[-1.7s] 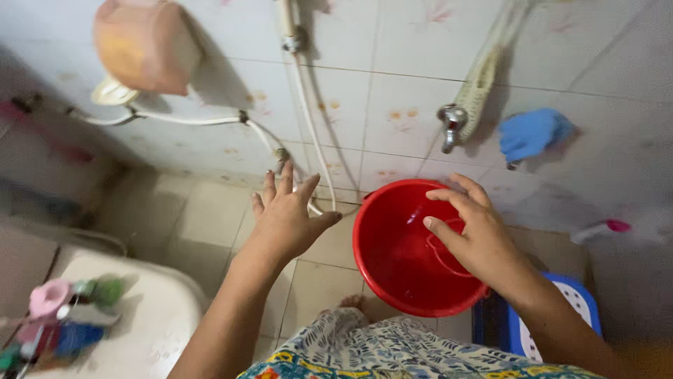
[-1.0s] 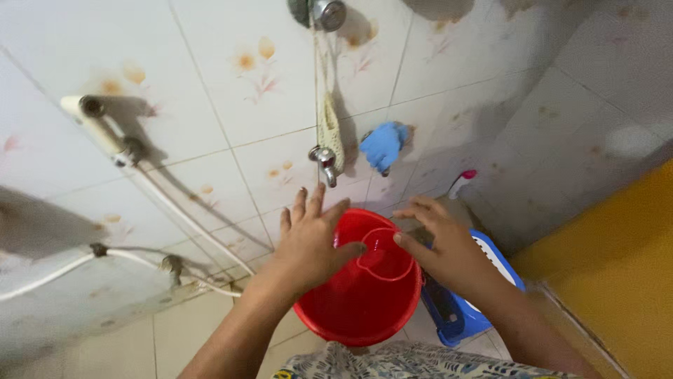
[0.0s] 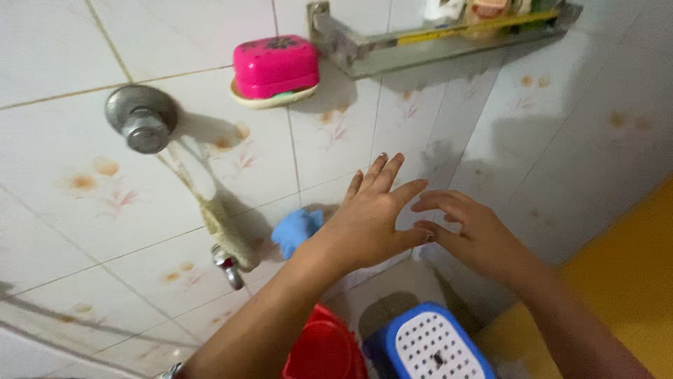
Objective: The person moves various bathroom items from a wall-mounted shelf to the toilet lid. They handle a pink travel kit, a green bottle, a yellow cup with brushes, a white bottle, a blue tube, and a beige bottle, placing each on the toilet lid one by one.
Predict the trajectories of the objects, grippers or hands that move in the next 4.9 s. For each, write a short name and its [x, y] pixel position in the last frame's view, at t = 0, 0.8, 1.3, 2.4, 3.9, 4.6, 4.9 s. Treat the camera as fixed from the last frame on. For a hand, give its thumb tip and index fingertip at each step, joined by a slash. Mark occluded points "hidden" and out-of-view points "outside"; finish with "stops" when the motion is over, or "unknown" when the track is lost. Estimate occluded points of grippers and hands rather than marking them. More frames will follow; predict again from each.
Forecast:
peach-beige Lily bottle: hidden outside outside outside outside [394, 74] [343, 99]
left hand: [428, 242]/[424, 183] [477, 78]/[475, 29] [459, 54]/outside [460, 19]/outside [463, 56]/outside [399, 66]/[370, 49] [357, 91]/[323, 76]
right hand: [421, 229]/[415, 209] [487, 63]/[484, 48] outside outside outside/[428, 5] [408, 38]/[375, 78] [370, 66]/[336, 103]

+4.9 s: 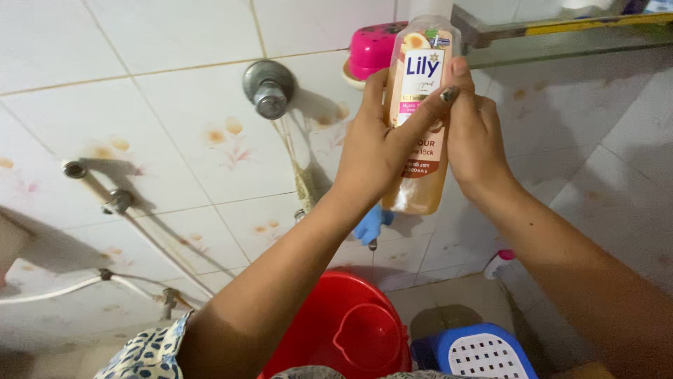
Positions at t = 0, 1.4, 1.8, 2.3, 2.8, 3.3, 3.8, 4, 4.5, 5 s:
peach-beige Lily bottle: [421, 107] [182, 254] [156, 283] [195, 295] [163, 354] outside outside outside outside outside
left hand: [441, 97]/[410, 74] [158, 218]/[185, 242] [136, 245]/[158, 265] [182, 259]/[197, 277] [145, 308]/[162, 327] outside outside outside outside outside
right hand: [467, 67]/[421, 101] [218, 214]/[222, 255] [191, 241]/[194, 275] [205, 280]/[225, 285] outside/[187, 323] outside outside outside outside outside

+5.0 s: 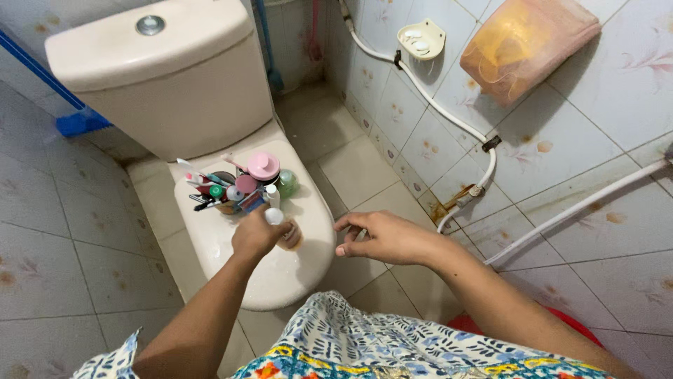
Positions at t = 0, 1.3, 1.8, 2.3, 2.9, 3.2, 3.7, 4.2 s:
peach-beige Lily bottle: [285, 230] [252, 213] [252, 213] [252, 213] hidden hidden hidden hidden
left hand: [291, 226]/[275, 210] [295, 203]/[277, 182] [419, 250]/[416, 211] [577, 286]/[582, 244] outside outside outside outside
right hand: [340, 254]/[337, 231] [340, 241]/[339, 220] [434, 254]/[436, 231] [584, 318]/[593, 286] outside outside outside outside

